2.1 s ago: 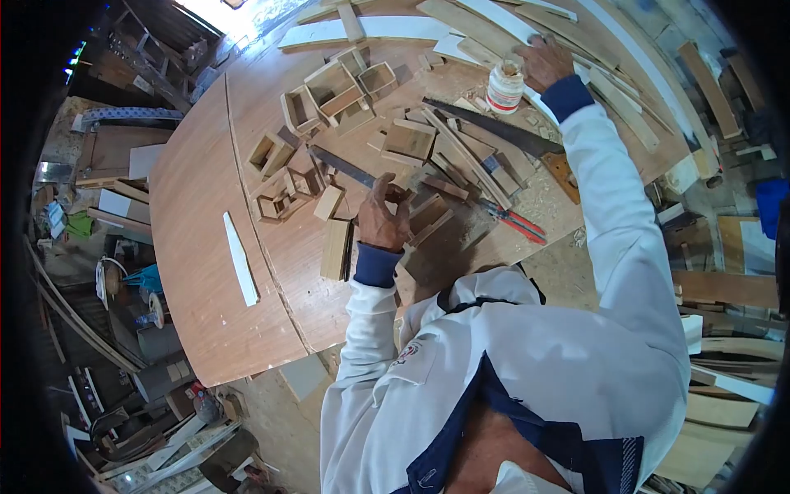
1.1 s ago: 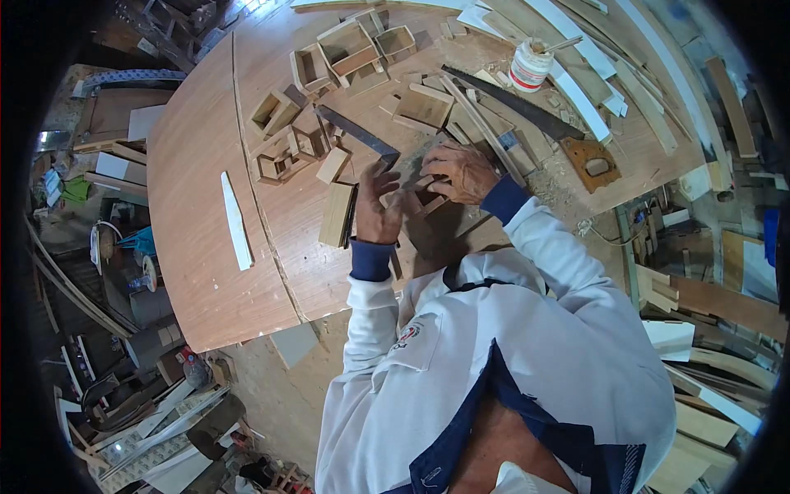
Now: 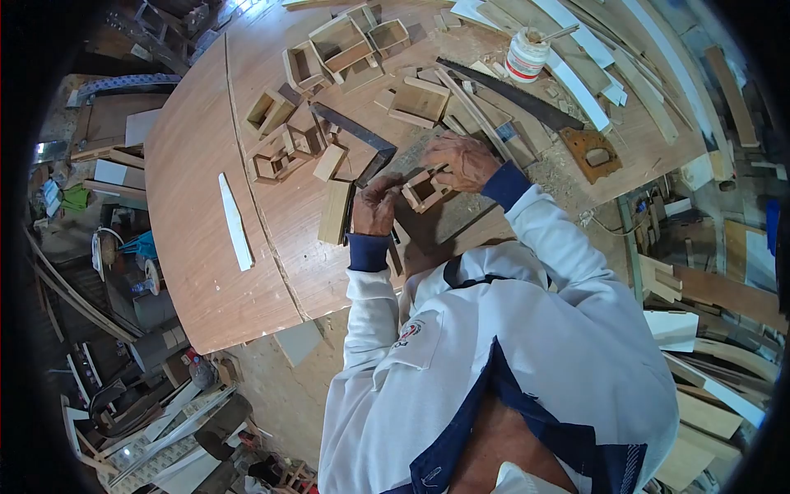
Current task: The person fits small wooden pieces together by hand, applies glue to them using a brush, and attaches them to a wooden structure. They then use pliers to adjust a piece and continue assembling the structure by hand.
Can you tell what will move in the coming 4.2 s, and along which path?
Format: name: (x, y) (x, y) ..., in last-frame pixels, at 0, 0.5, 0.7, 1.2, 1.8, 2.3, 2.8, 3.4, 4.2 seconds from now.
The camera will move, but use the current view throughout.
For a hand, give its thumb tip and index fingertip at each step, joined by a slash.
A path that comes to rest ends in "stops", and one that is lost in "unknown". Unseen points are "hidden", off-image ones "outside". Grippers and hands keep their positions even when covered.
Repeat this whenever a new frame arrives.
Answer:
narrow wooden strip: hidden hidden hidden hidden hidden hidden hidden (450, 151) (455, 183)
left hand: (397, 189)/(401, 179) (400, 191)/(405, 179) (399, 191)/(404, 179) (401, 175)/(403, 168) (419, 177)/(420, 173) (419, 177)/(421, 175) (419, 176)/(422, 175) (431, 202)/(390, 153) (420, 213)/(383, 174)
right hand: (438, 179)/(426, 164) (435, 179)/(426, 169) (434, 179)/(426, 169) (440, 177)/(426, 160) (440, 171)/(432, 167) (441, 171)/(433, 167) (442, 167)/(432, 159) (474, 156)/(479, 156) (474, 197)/(469, 187)

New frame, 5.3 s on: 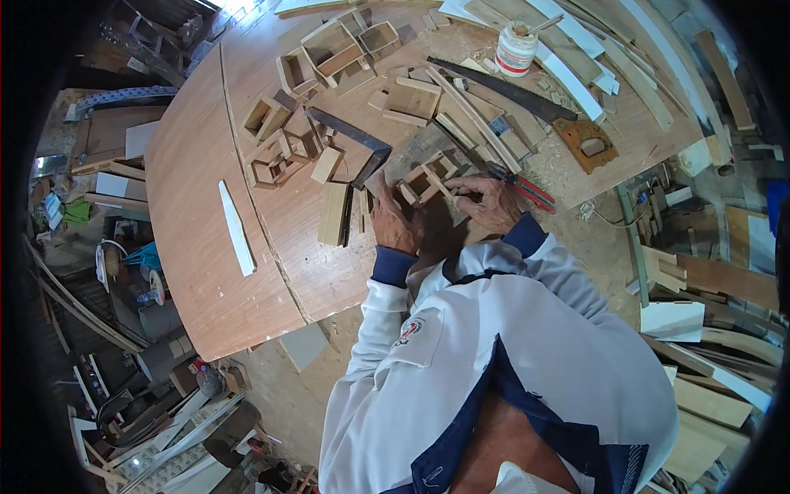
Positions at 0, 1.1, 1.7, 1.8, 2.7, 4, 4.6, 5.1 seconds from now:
narrow wooden strip: (437, 183) (435, 182) (436, 181) (436, 181) (435, 182) (398, 118) (486, 111) (575, 137)
right hand: (461, 201)/(451, 185) (455, 197)/(450, 184) (458, 198)/(450, 184) (457, 197)/(451, 183) (455, 197)/(455, 187) (410, 123)/(413, 120) (479, 112)/(477, 109) (561, 126)/(563, 132)

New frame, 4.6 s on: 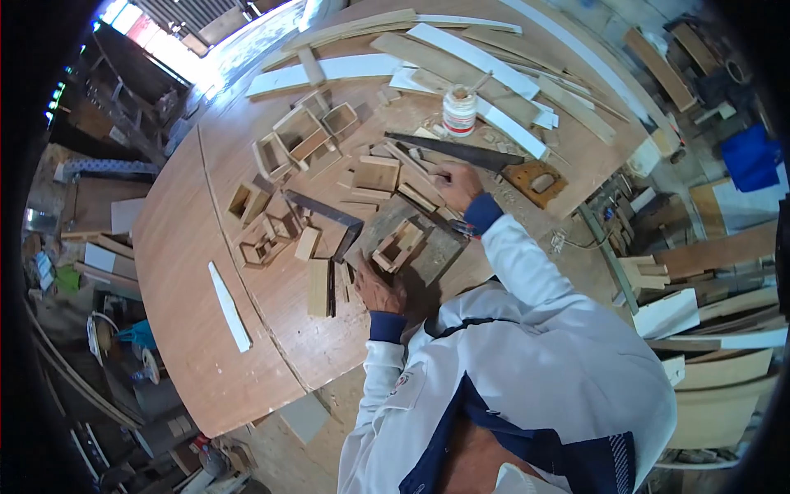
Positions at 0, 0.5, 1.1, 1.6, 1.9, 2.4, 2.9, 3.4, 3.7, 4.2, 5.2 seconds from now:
narrow wooden strip: (439, 175) (522, 179) (542, 163) (479, 186) (410, 186) (420, 192) (430, 198) (440, 204) (450, 219) (441, 226) (450, 245)
wide flat brown wooden piece: hidden hidden hidden (373, 316) (373, 316) (373, 316) (373, 316) (373, 316) (373, 316) (369, 310) (445, 261)
left hand: (399, 279)/(358, 251) (400, 277)/(359, 257) (401, 272)/(358, 259) (396, 276)/(353, 264) (396, 272)/(357, 258) (393, 278)/(359, 254) (359, 287)/(328, 273) (339, 263)/(328, 254) (334, 282)/(324, 281) (371, 309)/(359, 306) (444, 264)/(443, 259)
right hand: (433, 177)/(432, 175) (508, 173)/(511, 177) (535, 160)/(534, 163) (469, 187)/(475, 187) (404, 187)/(404, 183) (363, 206)/(358, 199) (359, 191)/(360, 186) (444, 209)/(444, 209) (455, 225)/(452, 227) (451, 230)/(443, 234) (465, 263)/(458, 254)

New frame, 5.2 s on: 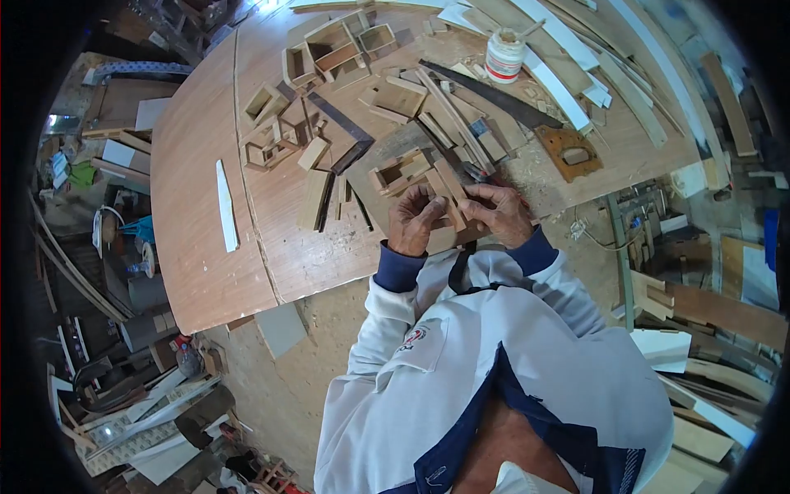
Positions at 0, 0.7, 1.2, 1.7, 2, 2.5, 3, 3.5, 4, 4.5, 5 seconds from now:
narrow wooden strip: (453, 184) (468, 190) (463, 193) (467, 195) (468, 196) (462, 150) hidden hidden hidden hidden hidden
wide flat brown wooden piece: (443, 199) (455, 195) (453, 199) (458, 200) (458, 201) (411, 200) (347, 210) (358, 211) (362, 223) (377, 226) (381, 224)
left hand: (440, 201)/(441, 196) (458, 200)/(456, 187) (457, 206)/(449, 169) (461, 208)/(455, 173) (460, 208)/(453, 173) (410, 189)/(391, 158) (342, 204)/(317, 187) (353, 204)/(334, 187) (358, 217)/(340, 201) (373, 221)/(358, 204) (378, 221)/(365, 203)
right hand: (463, 207)/(460, 197) (480, 210)/(478, 204) (474, 211)/(474, 204) (480, 213)/(480, 204) (480, 214)/(479, 204) (463, 147)/(463, 145) (424, 102)/(406, 98) (438, 118)/(417, 120) (421, 110)/(403, 100) (447, 142)/(423, 121) (454, 157)/(420, 119)

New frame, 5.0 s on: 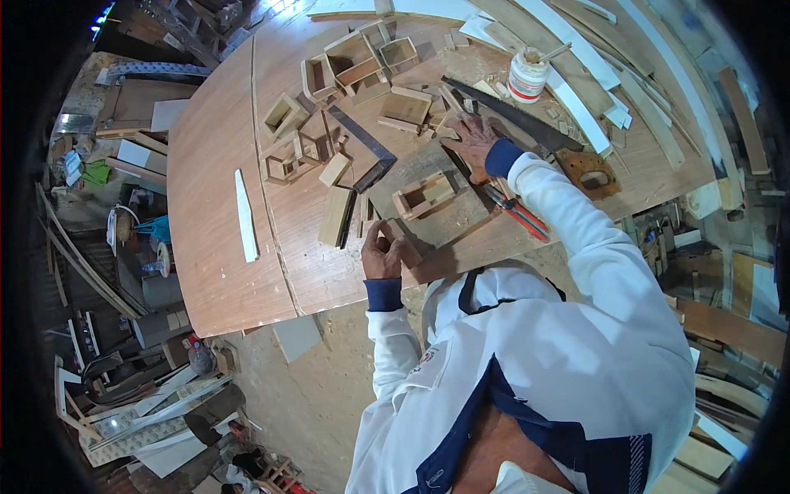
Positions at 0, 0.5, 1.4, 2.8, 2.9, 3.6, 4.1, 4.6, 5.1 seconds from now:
narrow wooden strip: hidden hidden (492, 178) (496, 206) (496, 206) (498, 206) (499, 211) stops
wide flat brown wooden piece: (402, 245) (403, 244) (403, 243) (477, 208) (479, 207) (480, 207) (483, 213) (486, 216) (487, 219)
left hand: (400, 242)/(387, 223) (399, 242)/(387, 223) (400, 238)/(388, 220) (478, 204)/(465, 179) (480, 203)/(469, 179) (482, 203)/(471, 179) (483, 208)/(478, 180) (488, 213)/(482, 185) (488, 215)/(481, 190)
right hand: (476, 179)/(443, 139) (467, 148)/(464, 103) (500, 149)/(488, 161) (495, 195)/(495, 189) (496, 195)/(495, 188) (495, 194)/(495, 187) (496, 198)/(498, 193) (499, 201)/(500, 196) (500, 207)/(500, 199)

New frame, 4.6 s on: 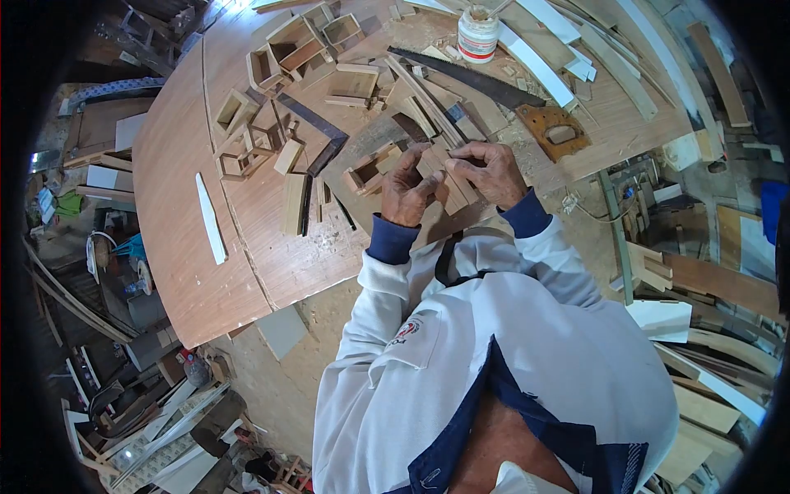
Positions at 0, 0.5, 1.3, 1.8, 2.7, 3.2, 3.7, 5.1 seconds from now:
narrow wooden strip: (457, 177) (459, 180) (460, 188) (461, 186) (450, 194) (431, 194) (432, 189) (387, 171)
wide flat brown wooden piece: (441, 180) (444, 184) (447, 193) (447, 192) (434, 201) (390, 233) (333, 214) hidden
left hand: (442, 177)/(434, 149) (444, 180)/(434, 154) (448, 189)/(439, 161) (446, 188)/(435, 159) (437, 201)/(426, 169) (385, 220)/(354, 195) (335, 218)/(312, 206) (368, 195)/(327, 166)
right hand: (453, 164)/(455, 158) (455, 169)/(456, 162) (458, 182)/(458, 170) (460, 181)/(457, 169) (444, 188)/(441, 173) (425, 189)/(421, 177) (427, 187)/(429, 180) (391, 183)/(395, 183)

